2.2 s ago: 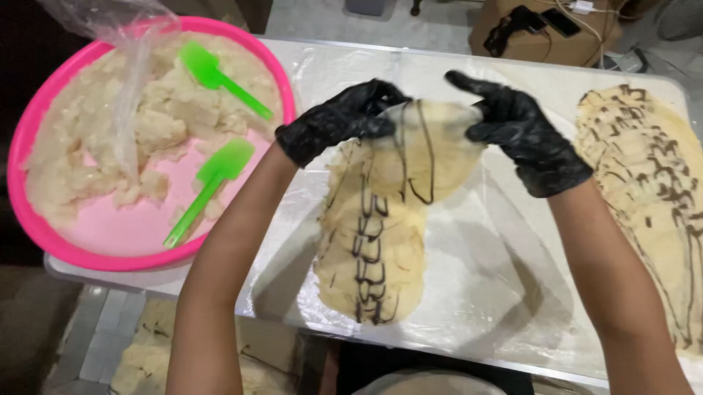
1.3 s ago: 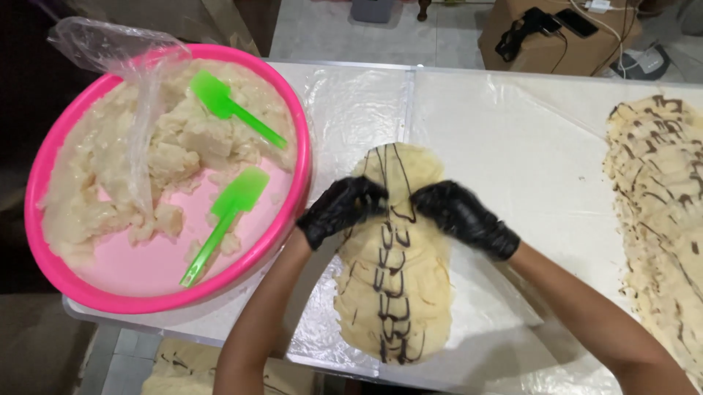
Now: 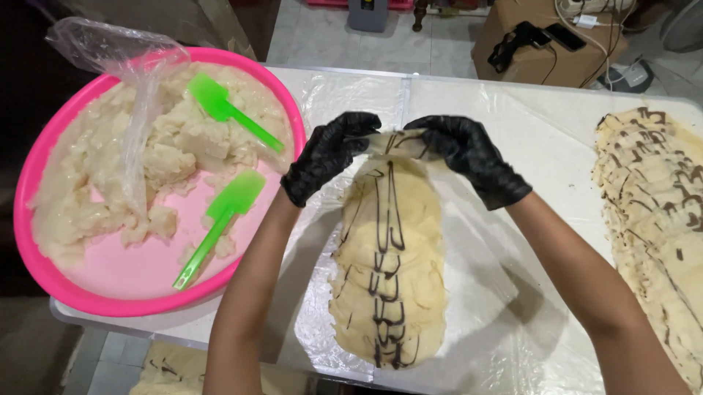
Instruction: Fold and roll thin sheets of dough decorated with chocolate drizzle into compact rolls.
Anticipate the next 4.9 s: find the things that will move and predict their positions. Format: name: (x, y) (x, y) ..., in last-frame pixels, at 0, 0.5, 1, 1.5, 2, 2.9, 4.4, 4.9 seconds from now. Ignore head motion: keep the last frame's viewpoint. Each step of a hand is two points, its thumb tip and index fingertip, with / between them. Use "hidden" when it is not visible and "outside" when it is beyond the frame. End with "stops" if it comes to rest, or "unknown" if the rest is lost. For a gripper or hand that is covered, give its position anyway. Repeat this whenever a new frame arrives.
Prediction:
thin dough sheet with chocolate drizzle: (393, 146) (396, 190) (396, 190) (396, 190) (396, 190) (396, 190) hidden hidden
thin dough sheet with chocolate drizzle: hidden outside outside outside (702, 330) outside (382, 170) (382, 170)
left hand: (369, 143)/(374, 112) (360, 241)/(376, 222) (684, 289)/(701, 251) (666, 279)/(653, 251) (654, 299)/(678, 292) outside/(692, 386) (670, 256)/(684, 217) (644, 268)/(643, 246)
right hand: (419, 133)/(407, 122) (478, 278)/(472, 258) outside outside outside outside outside outside

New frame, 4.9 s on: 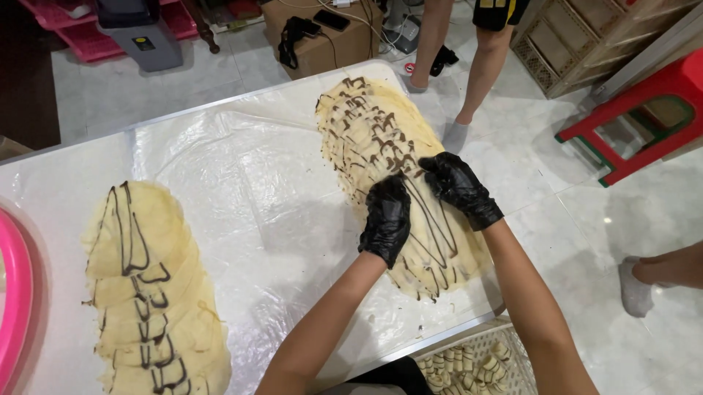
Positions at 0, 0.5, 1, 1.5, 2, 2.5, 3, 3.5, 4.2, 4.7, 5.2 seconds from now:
thin dough sheet with chocolate drizzle: (431, 219) (429, 224) (442, 292) (335, 316) (121, 177) (131, 202) stops
thin dough sheet with chocolate drizzle: hidden hidden (422, 212) (422, 212) (422, 212) (422, 212) (422, 212) (435, 220) (443, 253) (307, 248) (112, 137)
left hand: (408, 202)/(401, 185) (412, 195)/(412, 179) (435, 334)/(439, 336) (304, 269)/(315, 242) (72, 174)/(108, 165) (203, 227)/(205, 218) (417, 185)/(407, 155) (419, 186)/(405, 167) (440, 289)/(441, 285) (277, 239)/(286, 217) (60, 133)/(83, 123)
right hand: (425, 177)/(420, 160) (430, 179)/(423, 171) (492, 341)/(478, 320) (355, 258)/(343, 238) (157, 173)/(148, 155) (285, 246)/(282, 229) (431, 174)/(427, 146) (430, 175)/(426, 163) (489, 256)/(469, 271) (363, 214)/(347, 200) (164, 127)/(159, 113)

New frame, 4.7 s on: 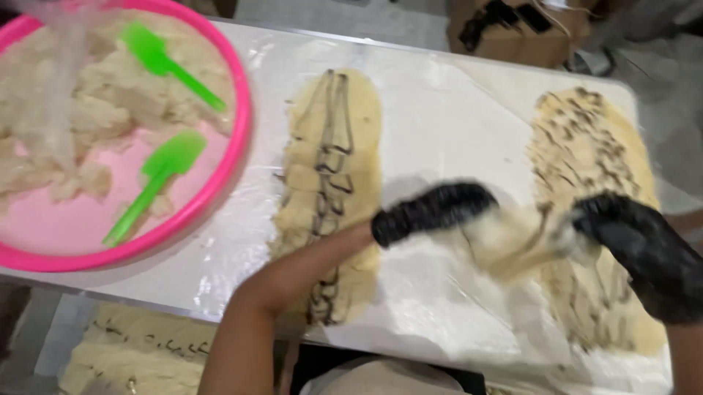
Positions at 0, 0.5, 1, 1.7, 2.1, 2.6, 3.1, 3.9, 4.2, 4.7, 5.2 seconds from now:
thin dough sheet with chocolate drizzle: (525, 241) (365, 50) (354, 94) stops
thin dough sheet with chocolate drizzle: (622, 249) (622, 249) (622, 249) (622, 249) (618, 254) (624, 253) (626, 253) (613, 271) (607, 285) (619, 323) (590, 370)
left hand: (467, 214)/(485, 198) (312, 25)/(332, 24) (366, 125)/(368, 120) (587, 219)/(590, 200) (581, 212)/(571, 193) (585, 210)/(583, 195) (597, 210)/(598, 201) (581, 240)/(589, 219) (587, 278)/(598, 263) (589, 345)/(596, 340) (537, 302)/(570, 302)
right hand: (600, 239)/(580, 216) (409, 60)/(406, 45) (476, 183)/(474, 167) (612, 210)/(619, 188) (627, 212)/(631, 193) (627, 208)/(631, 199) (637, 211)/(637, 199) (616, 253)/(616, 234) (619, 291)/(612, 268) (611, 384)/(602, 359) outside/(628, 354)

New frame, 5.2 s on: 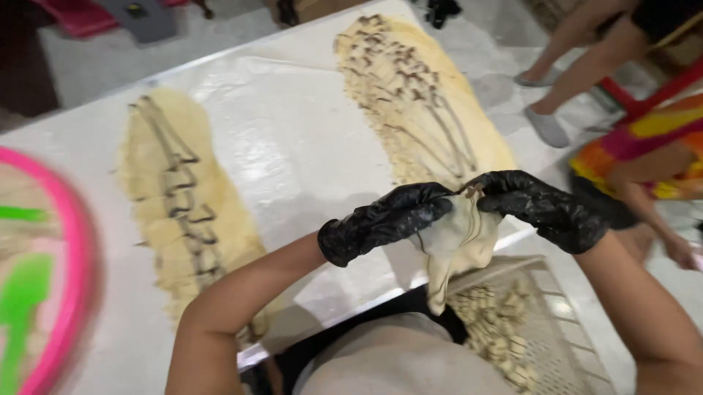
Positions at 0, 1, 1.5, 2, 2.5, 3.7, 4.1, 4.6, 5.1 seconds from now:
thin dough sheet with chocolate drizzle: (459, 236) (171, 112) (169, 125) stops
thin dough sheet with chocolate drizzle: (450, 134) (450, 134) (450, 134) (450, 134) (459, 133) (411, 265) (295, 201) (309, 260) (309, 260)
left hand: (404, 208)/(430, 192) (138, 132)/(143, 116) (193, 138)/(203, 133) (431, 114)/(421, 81) (432, 111)/(420, 92) (388, 259)/(403, 219) (276, 244)/(283, 220) (348, 202)/(351, 198) (419, 99)/(408, 85)
right hand: (522, 219)/(477, 206) (183, 104)/(177, 92) (312, 187)/(295, 177) (458, 96)/(450, 64) (457, 89)/(455, 78) (504, 194)/(460, 194) (348, 225)/(336, 210) (414, 183)/(414, 172) (431, 84)/(428, 66)

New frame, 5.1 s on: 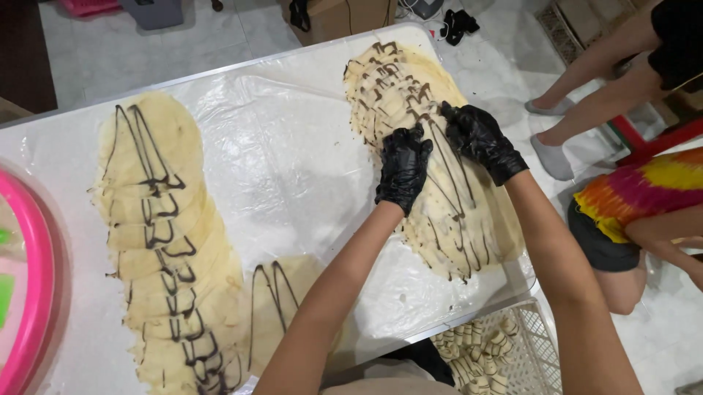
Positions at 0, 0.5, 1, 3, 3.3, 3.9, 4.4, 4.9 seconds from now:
thin dough sheet with chocolate drizzle: (453, 170) (461, 172) (462, 170) (478, 278) (447, 359) (268, 280) (269, 319) (269, 319)
left hand: (430, 141)/(420, 123) (432, 145)/(415, 128) (429, 148)/(410, 125) (439, 321)/(459, 307) (389, 321)/(422, 311) (237, 287)/(245, 255) (272, 353)/(268, 313) (419, 139)/(406, 115)
right hand: (445, 129)/(444, 109) (437, 124)/(432, 114) (432, 132)/(426, 112) (501, 328)/(497, 309) (510, 356)/(477, 324) (305, 276)/(288, 237) (354, 360)/(348, 346) (446, 129)/(438, 107)

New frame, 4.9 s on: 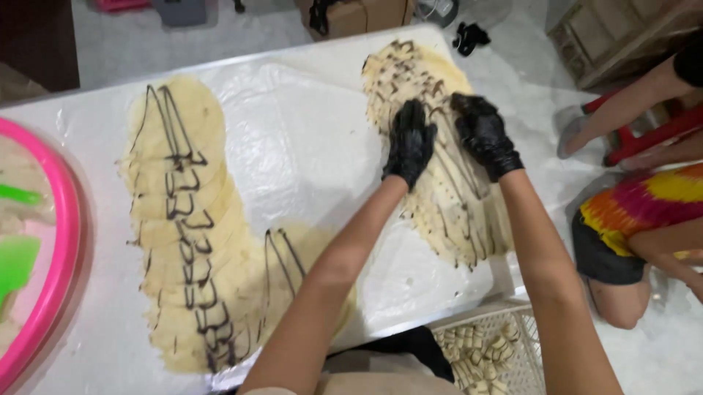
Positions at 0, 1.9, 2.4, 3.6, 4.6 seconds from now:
thin dough sheet with chocolate drizzle: (453, 165) (358, 310) (285, 257) stops
left hand: (434, 125)/(423, 100) (313, 289)/(332, 264) (261, 302)/(271, 287) (428, 138)/(411, 118) (430, 129)/(428, 114)
right hand: (460, 117)/(453, 96) (440, 279)/(408, 252) (340, 275)/(328, 272) (444, 129)/(440, 104) (446, 125)/(449, 98)

